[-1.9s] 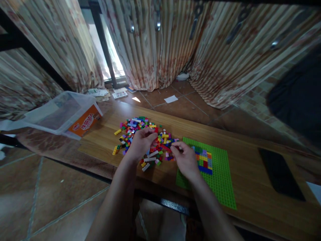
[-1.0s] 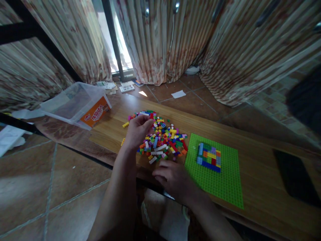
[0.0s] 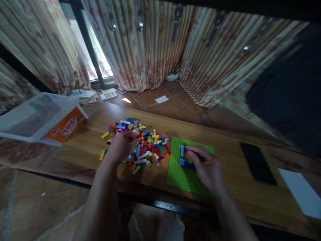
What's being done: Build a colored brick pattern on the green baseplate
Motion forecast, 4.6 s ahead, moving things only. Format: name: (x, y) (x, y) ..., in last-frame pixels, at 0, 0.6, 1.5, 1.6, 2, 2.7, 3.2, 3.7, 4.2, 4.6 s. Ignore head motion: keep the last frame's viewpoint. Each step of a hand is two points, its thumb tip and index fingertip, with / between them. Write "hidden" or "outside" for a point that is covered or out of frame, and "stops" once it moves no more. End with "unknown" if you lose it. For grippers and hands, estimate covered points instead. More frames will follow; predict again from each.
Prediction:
left hand: (139, 140)/(138, 139) (140, 138)/(138, 138) (139, 138)/(138, 138) (139, 138)/(138, 139) (139, 139)/(138, 140) (129, 137)/(130, 136) (128, 143)/(129, 142) (131, 143)/(133, 142) stops
right hand: (189, 153)/(185, 149) (198, 148)/(196, 148) (195, 150)/(193, 148) (198, 150)/(197, 146) (180, 158)/(177, 157) (145, 167)/(143, 165) (150, 157)/(147, 156) (150, 155)/(147, 157) (145, 154)/(143, 154) (144, 153)/(143, 154)

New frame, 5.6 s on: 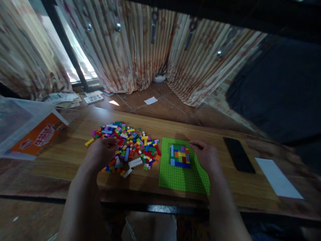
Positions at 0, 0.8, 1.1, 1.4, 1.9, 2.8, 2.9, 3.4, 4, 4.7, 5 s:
small pink brick: (190, 143) (186, 149) (185, 148) (185, 148) (185, 148) (185, 148) (185, 148) (184, 148) (191, 138) (149, 166) (149, 160)
right hand: (191, 144)/(189, 144) (187, 149)/(185, 148) (187, 148)/(185, 148) (186, 148)/(183, 148) (186, 149)/(183, 148) (186, 148)/(184, 149) (186, 148)/(183, 149) (185, 148)/(182, 150) (192, 138)/(189, 138) (147, 168)/(145, 167) (149, 160)/(146, 160)

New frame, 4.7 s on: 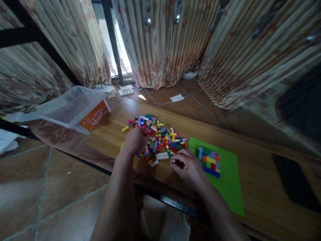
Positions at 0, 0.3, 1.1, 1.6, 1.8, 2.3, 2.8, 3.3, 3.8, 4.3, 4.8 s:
small magenta brick: hidden hidden hidden hidden hidden (163, 150) (171, 142) (175, 138) (175, 143) (174, 145) hidden
left hand: (149, 137)/(151, 137) (149, 138)/(152, 136) (150, 137)/(154, 135) (155, 139)/(159, 140) (156, 138)/(159, 141) (156, 138)/(159, 141) (175, 146)/(173, 148) (177, 143)/(177, 143) (177, 141)/(172, 150) (174, 141)/(166, 148) (156, 138)/(159, 139)
right hand: (173, 163)/(171, 162) (176, 156)/(173, 155) (172, 148)/(170, 148) (163, 148)/(162, 148) (162, 149)/(162, 145) (162, 150)/(159, 150) (172, 144)/(172, 140) (173, 147)/(170, 145) (176, 144)/(173, 141) (176, 147)/(172, 146) (176, 147)/(172, 147)

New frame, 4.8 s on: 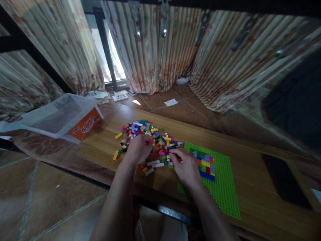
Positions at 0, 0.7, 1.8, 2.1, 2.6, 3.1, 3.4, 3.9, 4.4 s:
small lime green brick: hidden hidden (172, 147) (172, 147) (179, 148) (177, 148) (179, 149) (181, 150) (183, 152)
left hand: (150, 144)/(154, 145) (158, 147)/(160, 145) (170, 151)/(174, 150) (167, 151)/(174, 146) (172, 148)/(175, 139) (175, 141)/(176, 145) (178, 143)/(181, 146) (181, 144)/(182, 147) (174, 141)/(177, 147)
right hand: (171, 153)/(167, 153) (173, 153)/(169, 152) (179, 149)/(178, 144) (176, 150)/(174, 146) (175, 151)/(177, 141) (175, 151)/(178, 140) (184, 144)/(178, 144) (185, 144)/(178, 149) (187, 141)/(180, 148)

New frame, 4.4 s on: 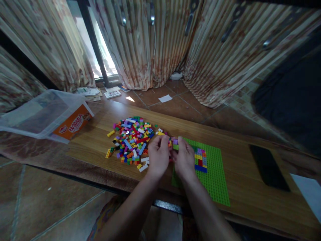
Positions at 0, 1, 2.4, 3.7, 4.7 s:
small light purple brick: (175, 141) (167, 140) (167, 144) hidden hidden
left hand: (167, 136)/(170, 142) (155, 139)/(159, 137) (169, 147)/(166, 143) (154, 142)/(158, 140) (168, 146)/(168, 151)
right hand: (180, 136)/(173, 143) (167, 140)/(164, 139) (167, 144)/(167, 144) (171, 145)/(167, 143) (168, 143)/(166, 145)

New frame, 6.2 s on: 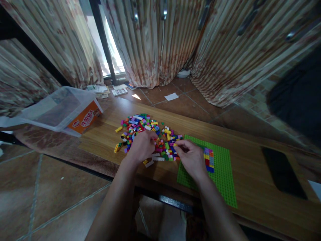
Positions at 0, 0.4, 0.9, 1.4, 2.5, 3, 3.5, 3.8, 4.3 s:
magenta brick: hidden hidden hidden hidden hidden (158, 127) (183, 141) stops
left hand: (152, 142)/(158, 142) (148, 139)/(153, 139) (122, 128)/(122, 123) (137, 119)/(135, 112) (150, 121)/(154, 115) (161, 126)/(162, 122) (182, 145)/(187, 138) stops
right hand: (175, 146)/(174, 145) (175, 146)/(174, 145) (177, 145)/(174, 145) (178, 146)/(176, 146) (178, 149)/(175, 150) (181, 147)/(177, 146) (190, 138)/(182, 143) stops

